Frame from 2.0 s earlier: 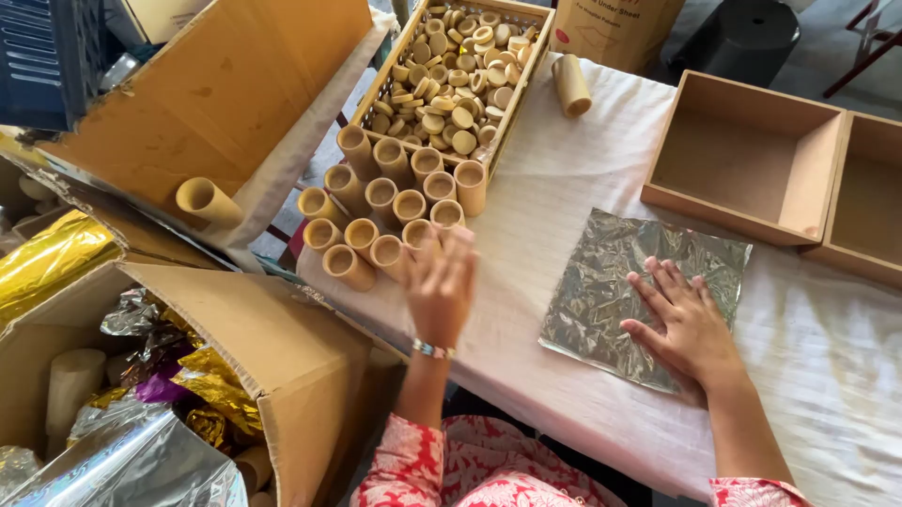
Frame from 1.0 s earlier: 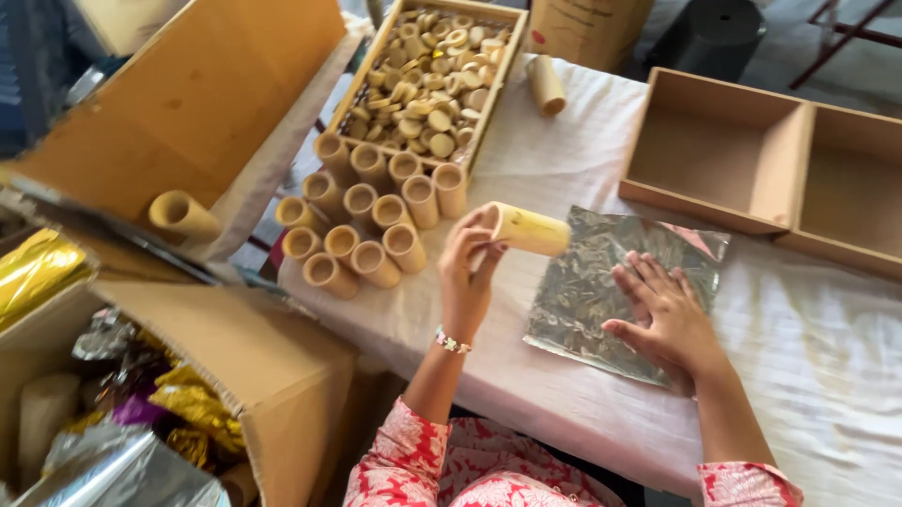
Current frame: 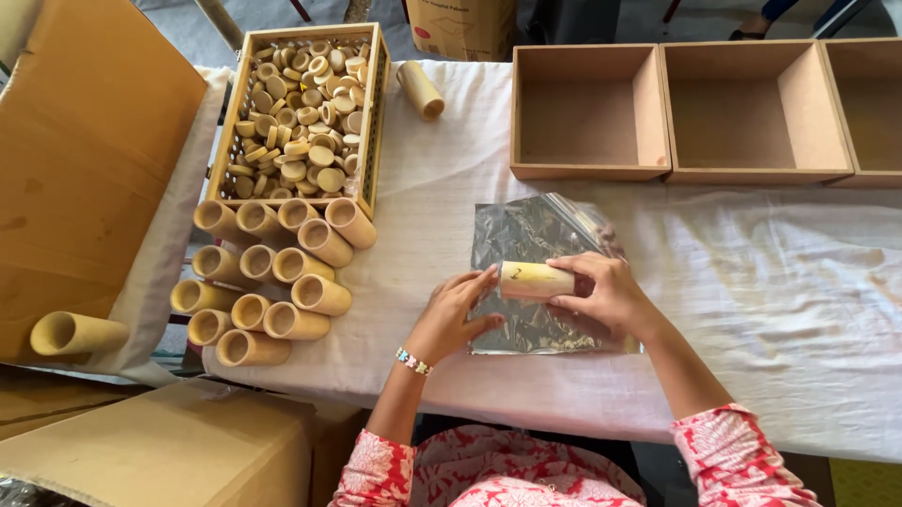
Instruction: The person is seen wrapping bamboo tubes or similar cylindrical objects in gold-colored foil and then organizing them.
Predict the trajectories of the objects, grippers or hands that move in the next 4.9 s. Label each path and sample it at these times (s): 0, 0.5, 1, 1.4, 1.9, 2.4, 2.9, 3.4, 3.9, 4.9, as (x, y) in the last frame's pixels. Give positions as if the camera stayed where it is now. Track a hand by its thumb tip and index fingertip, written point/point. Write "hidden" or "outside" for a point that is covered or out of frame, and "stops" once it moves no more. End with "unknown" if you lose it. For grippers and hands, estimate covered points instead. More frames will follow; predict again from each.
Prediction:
bamboo tube: (537, 280) (571, 283) (565, 302) (562, 307) (567, 304) (578, 298) (556, 308) stops
gold and silver foil sheet: (550, 275) (602, 258) stops
left hand: (500, 320)/(494, 267) (548, 313)/(546, 248) (513, 291)/(522, 277) (513, 293)/(524, 282) (516, 294)/(524, 282) (516, 294)/(523, 283) (515, 293)/(525, 282) (516, 288)/(526, 277) (513, 344)/(528, 294) (514, 315)/(530, 295)
right hand: (554, 302)/(550, 261) (592, 311)/(584, 270) (587, 323)/(575, 286) (575, 330)/(570, 290) (578, 329)/(585, 288) (569, 317)/(581, 279) (553, 329)/(546, 297) (548, 329)/(540, 299) (549, 335)/(540, 304) (561, 337)/(558, 299)

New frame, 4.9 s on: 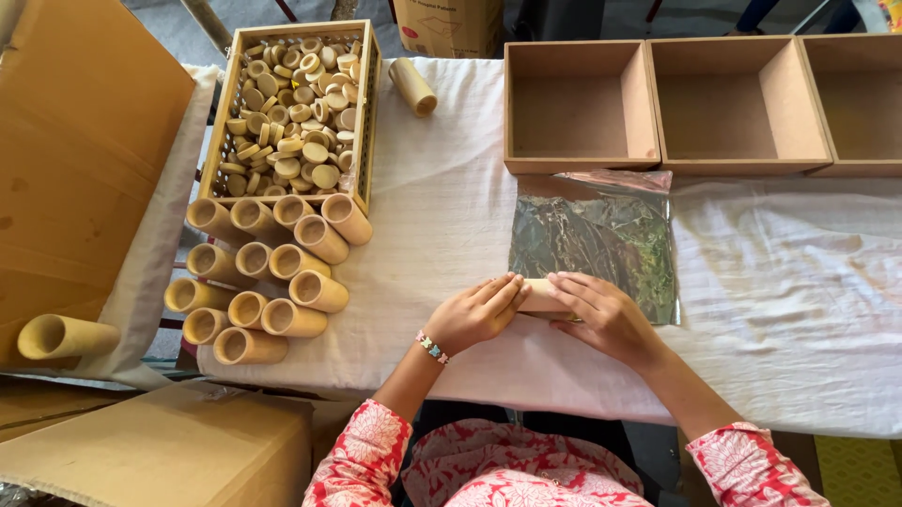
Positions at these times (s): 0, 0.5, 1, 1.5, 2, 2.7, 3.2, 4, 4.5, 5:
gold and silver foil sheet: (593, 248) (594, 248) (595, 264) (597, 270) (590, 265) (589, 264) (589, 264) (596, 268) (594, 268) (592, 261)
left hand: (509, 304)/(524, 284) (510, 308)/(524, 276) (516, 330)/(524, 293) (517, 326)/(523, 298) (516, 316)/(523, 293) (526, 326)/(544, 307) (527, 325)/(544, 304) (534, 325)/(546, 304) (533, 315)/(539, 285) (491, 272)/(494, 265)
right hand: (555, 326)/(551, 288) (563, 315)/(556, 282) (564, 329)/(560, 293) (566, 326)/(566, 301) (567, 313)/(564, 294) (564, 306)/(565, 290) (659, 329)/(657, 317) (674, 291)/(672, 290) (569, 321)/(561, 298) (564, 312)/(560, 282)

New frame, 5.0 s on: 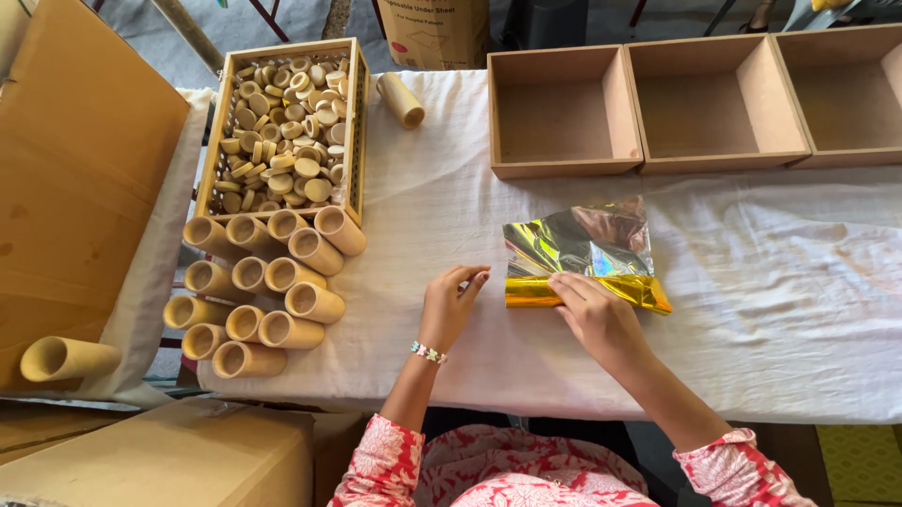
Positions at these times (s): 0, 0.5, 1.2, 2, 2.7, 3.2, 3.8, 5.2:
gold and silver foil sheet: (582, 261) (585, 258) (586, 257) (567, 274) stops
left hand: (485, 276)/(488, 270) (523, 304)/(521, 274) (523, 307)/(511, 242) (504, 320)/(497, 280) (503, 326)/(497, 286) (502, 320)/(491, 288) stops
right hand: (559, 312)/(553, 283) (556, 303)/(552, 277) (552, 310)/(550, 270) (654, 272)/(640, 269) (629, 250)/(631, 241) (630, 257)/(632, 264) (637, 282)/(635, 256) (655, 295)/(659, 281)

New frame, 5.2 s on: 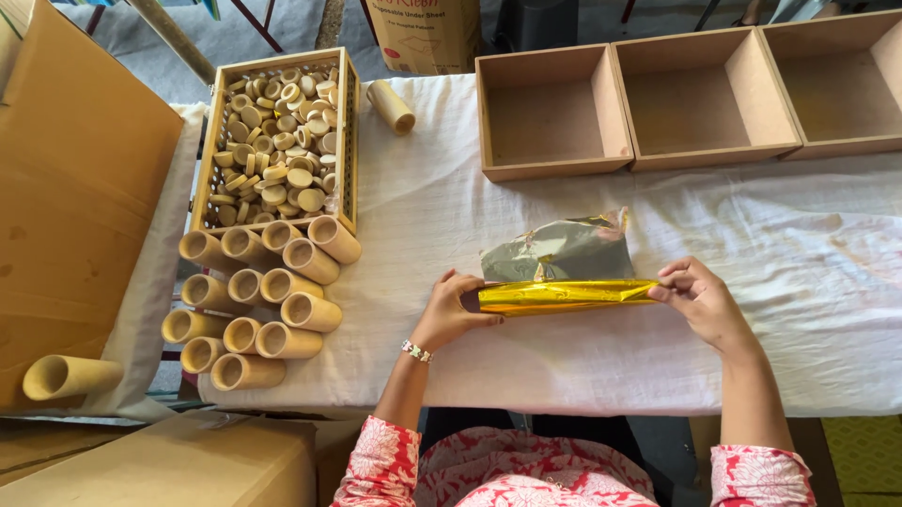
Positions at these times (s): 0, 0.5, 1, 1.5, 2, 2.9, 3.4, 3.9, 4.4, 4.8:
gold and silver foil sheet: (564, 277) (565, 277) (564, 275) (565, 275) (569, 297) (563, 284) (567, 295) (567, 280) stops
left hand: (499, 322)/(486, 288) (501, 324)/(487, 288) (498, 324)/(486, 283) (497, 302)/(490, 283) (490, 269)/(487, 270) (482, 263)/(464, 243) (502, 351)/(488, 300) (499, 331)/(486, 295) (495, 314)/(482, 300) (501, 330)/(491, 299)
right hand: (652, 293)/(656, 279) (625, 280)/(628, 270) (526, 321)/(517, 291) (532, 326)/(512, 287) (522, 343)/(516, 321) (526, 345)/(516, 319) (526, 345)/(520, 319) (519, 320)/(521, 309) (512, 332)/(512, 310) (517, 336)/(510, 303)

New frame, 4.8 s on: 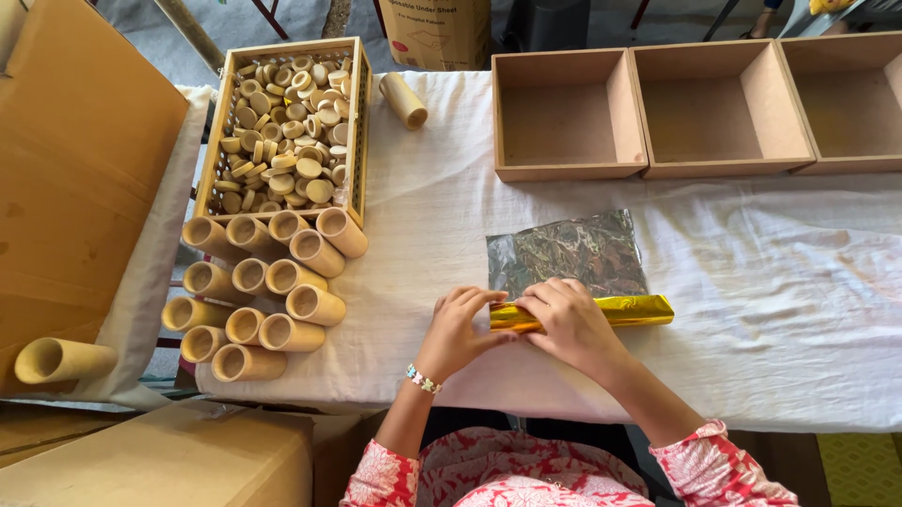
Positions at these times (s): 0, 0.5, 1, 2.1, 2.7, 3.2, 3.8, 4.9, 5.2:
gold and silver foil sheet: (574, 277) (572, 270) (572, 270) (576, 246) (572, 239) (573, 224) (580, 230) (568, 256) (565, 261)
left hand: (510, 329)/(502, 296) (507, 326)/(497, 281) (506, 307)/(497, 281) (507, 260)/(506, 246) (511, 265)/(506, 238) (500, 245)/(505, 213) (524, 255)/(513, 228) (548, 321)/(559, 311) (549, 323)/(565, 313)
right hand: (527, 335)/(520, 301) (523, 319)/(515, 288) (519, 306)/(522, 280) (522, 261)/(523, 243) (524, 269)/(525, 229) (535, 246)/(525, 210) (539, 255)/(528, 221) (547, 295)/(534, 286) (612, 258)/(580, 250)

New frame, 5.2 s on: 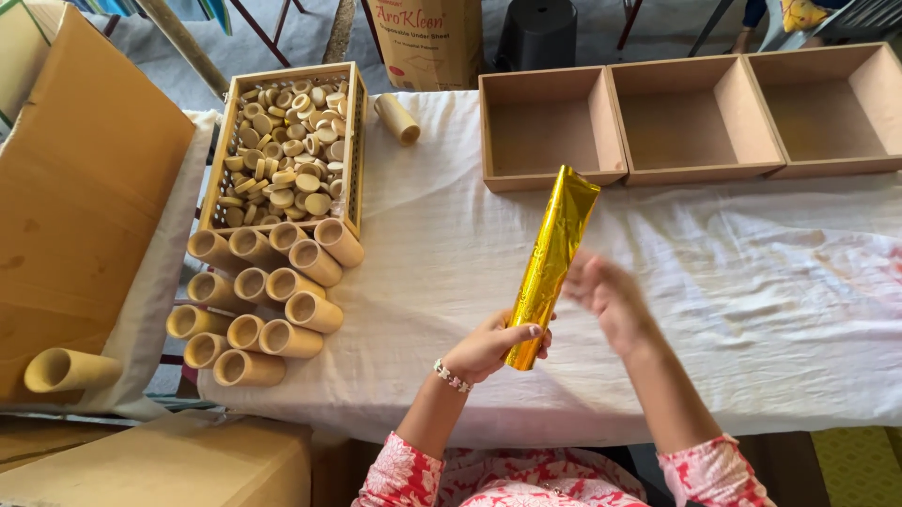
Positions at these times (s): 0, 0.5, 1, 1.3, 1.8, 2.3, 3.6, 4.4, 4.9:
gold and silver foil sheet: (552, 268) (563, 276) (554, 251) (568, 246) stops
left hand: (538, 328)/(554, 319) (544, 336)/(562, 327) (549, 311)/(559, 304) (566, 304)/(574, 295) (576, 309)/(582, 291) stops
right hand: (596, 263)/(566, 257) (562, 288)/(554, 278) (645, 282)/(640, 279) (714, 321)/(707, 320) outside outside outside outside outside

